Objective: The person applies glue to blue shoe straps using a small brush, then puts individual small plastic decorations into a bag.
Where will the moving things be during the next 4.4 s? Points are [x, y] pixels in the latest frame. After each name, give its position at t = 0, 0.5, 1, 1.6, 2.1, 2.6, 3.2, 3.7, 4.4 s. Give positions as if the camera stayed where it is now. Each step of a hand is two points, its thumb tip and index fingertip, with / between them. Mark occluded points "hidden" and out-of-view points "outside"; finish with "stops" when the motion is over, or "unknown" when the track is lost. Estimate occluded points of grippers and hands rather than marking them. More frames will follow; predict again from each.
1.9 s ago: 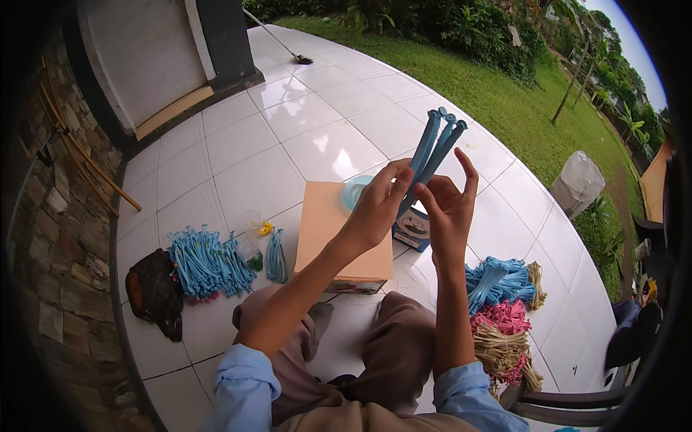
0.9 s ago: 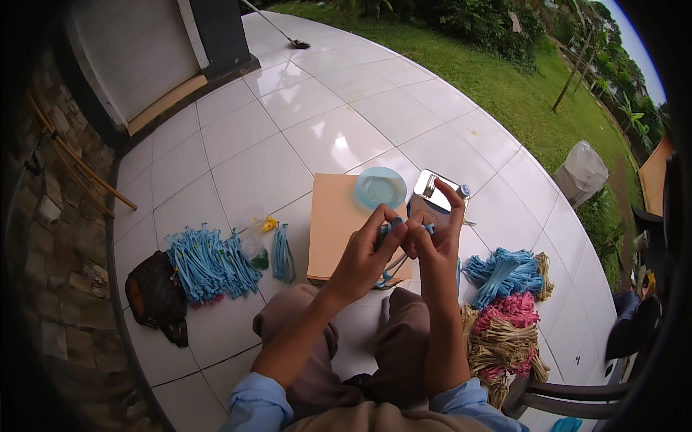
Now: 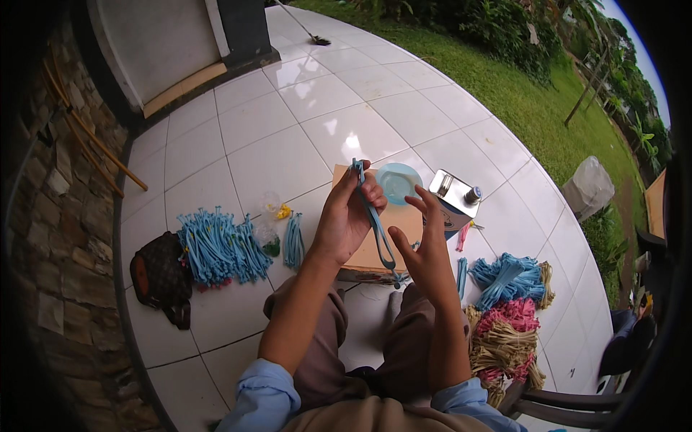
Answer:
pair of blue sandal straps: [379, 231] [413, 210] [450, 202] [423, 221] [419, 214] stops
left hand: [353, 168]/[370, 165] [365, 171]/[354, 151] [413, 176]/[409, 143] [377, 220]/[388, 215] [371, 218]/[385, 211] [370, 222]/[388, 213] [374, 226]/[388, 213] stops
right hand: [398, 227]/[431, 186] [419, 215]/[436, 183] [452, 203]/[465, 162] [434, 235]/[433, 207] [427, 229]/[432, 205] [421, 235]/[435, 212] [424, 233]/[406, 194] [426, 238]/[397, 196] [425, 240]/[410, 218]

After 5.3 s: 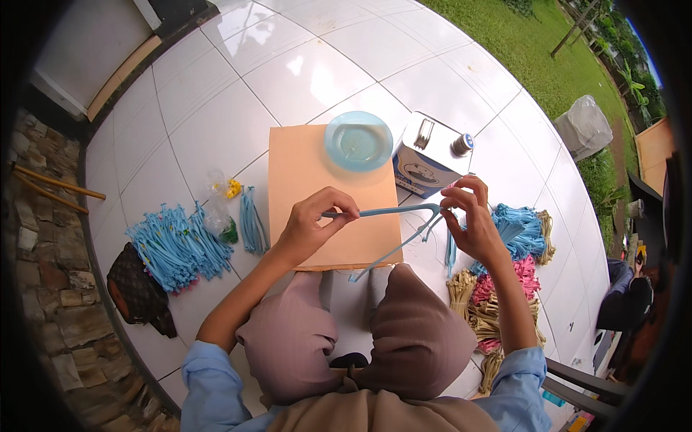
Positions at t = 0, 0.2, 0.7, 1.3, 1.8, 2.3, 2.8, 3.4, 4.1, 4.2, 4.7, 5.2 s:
pair of blue sandal straps: [424, 208] [430, 209] [338, 262] [415, 227] [407, 223] [471, 213] [400, 193] [397, 186] [396, 190] [396, 190] [393, 189] [384, 188]
left hand: [348, 214]/[349, 209] [290, 189]/[283, 172] [383, 232]/[359, 224] [404, 209]/[380, 200] [393, 190]/[393, 173] [383, 181]/[369, 163] [343, 199]/[347, 193] [345, 195]/[352, 188] [339, 197]/[355, 186] [339, 196]/[355, 187] [338, 201]/[362, 190] [342, 201]/[362, 190]
right hand: [443, 210]/[444, 188] [446, 220]/[452, 168] [387, 134]/[376, 99] [514, 224]/[490, 126] [444, 203]/[422, 150] [512, 174]/[484, 137] [410, 171]/[399, 164] [406, 164]/[398, 147] [396, 166]/[400, 152] [394, 166]/[402, 150] [395, 165]/[410, 144] [392, 171]/[367, 160]

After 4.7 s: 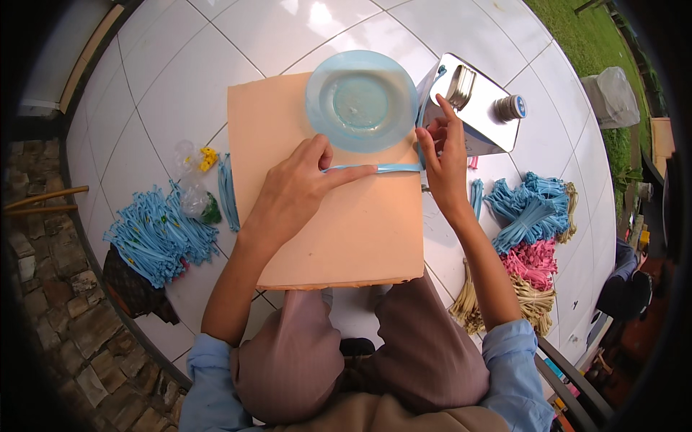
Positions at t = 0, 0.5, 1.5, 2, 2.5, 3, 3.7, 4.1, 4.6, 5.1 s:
pair of blue sandal straps: [413, 167] [401, 168] [408, 165] [407, 166] [457, 234] hidden [226, 214] [226, 194] hidden hidden
left hand: [333, 186]/[368, 170] [339, 187]/[368, 171] [335, 182]/[371, 171] [333, 185]/[365, 168] [358, 237]/[340, 222] [126, 371]/[106, 344] [210, 181]/[208, 177] [222, 196]/[216, 187] [176, 229]/[196, 204] [493, 242]/[492, 233]
right hand: [416, 130]/[437, 99] [411, 139]/[375, 125] [418, 179]/[404, 169] [418, 179]/[402, 163] [478, 242]/[471, 228] unknown

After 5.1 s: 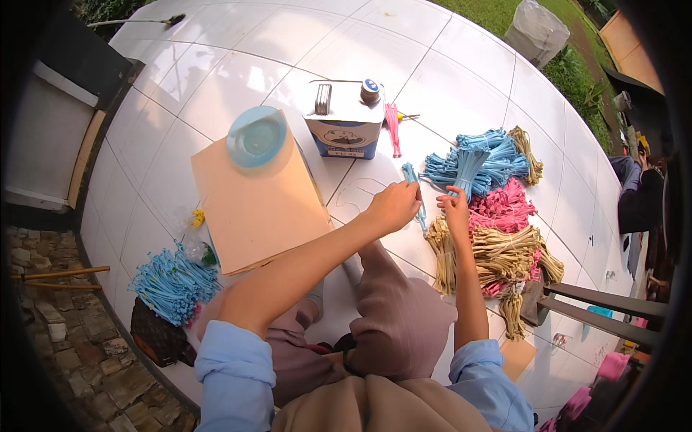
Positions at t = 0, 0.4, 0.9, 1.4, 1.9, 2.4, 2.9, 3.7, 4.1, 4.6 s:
pair of blue sandal straps: [415, 194] [411, 193] [387, 194] [395, 190] [398, 174] [393, 177] [386, 201] [340, 183] [231, 175] [248, 171]
left hand: [417, 201]/[414, 194] [408, 212]/[405, 201] [377, 193]/[376, 193] [395, 200]/[392, 199] [401, 178]/[396, 179] [397, 161]/[394, 188] [379, 147]/[387, 170] [272, 60]/[334, 101] [179, 153]/[198, 113] [208, 173]/[187, 124]
right hand: [444, 196]/[447, 186] [419, 215]/[427, 199] [409, 199]/[426, 181] [394, 180]/[422, 156] [401, 173]/[426, 142] [406, 167]/[420, 149] [435, 164]/[453, 154] [355, 199]/[369, 138] [255, 203]/[254, 143] [275, 202]/[278, 148]

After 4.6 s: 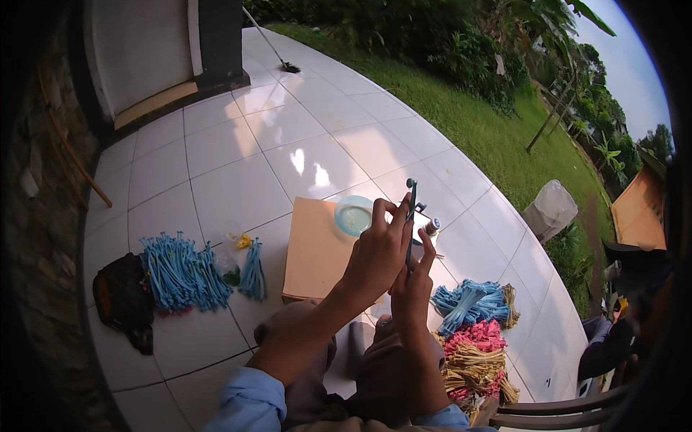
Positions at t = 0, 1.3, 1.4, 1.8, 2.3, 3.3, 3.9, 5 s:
pair of blue sandal straps: [411, 235] [418, 241] [408, 241] [379, 253] [376, 245] [377, 247] [377, 247] [367, 247]
left hand: [409, 224]/[407, 196] [352, 207]/[351, 195] [344, 225]/[347, 219] [327, 252]/[343, 249] [325, 250]/[341, 242] [328, 254]/[342, 245] [338, 264]/[353, 248] [337, 266]/[355, 249]
right hand: [404, 259]/[423, 233] [418, 259]/[432, 211] [410, 255]/[418, 213] [381, 265]/[391, 238] [377, 261]/[389, 232] [377, 270]/[391, 246] [379, 266]/[385, 242] [362, 242]/[363, 229]

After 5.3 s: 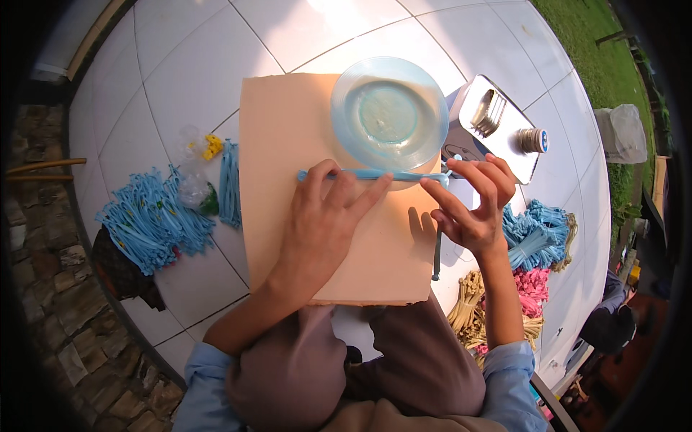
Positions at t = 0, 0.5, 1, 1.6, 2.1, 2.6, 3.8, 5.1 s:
pair of blue sandal straps: [428, 176] [427, 176] [418, 175] [417, 177] [429, 177] [429, 175] hidden [520, 384]
right hand: [426, 210]/[428, 184] [419, 201]/[418, 182] [403, 177]/[408, 138] [405, 179]/[417, 146] [419, 208]/[415, 182] [427, 202]/[418, 183] unknown

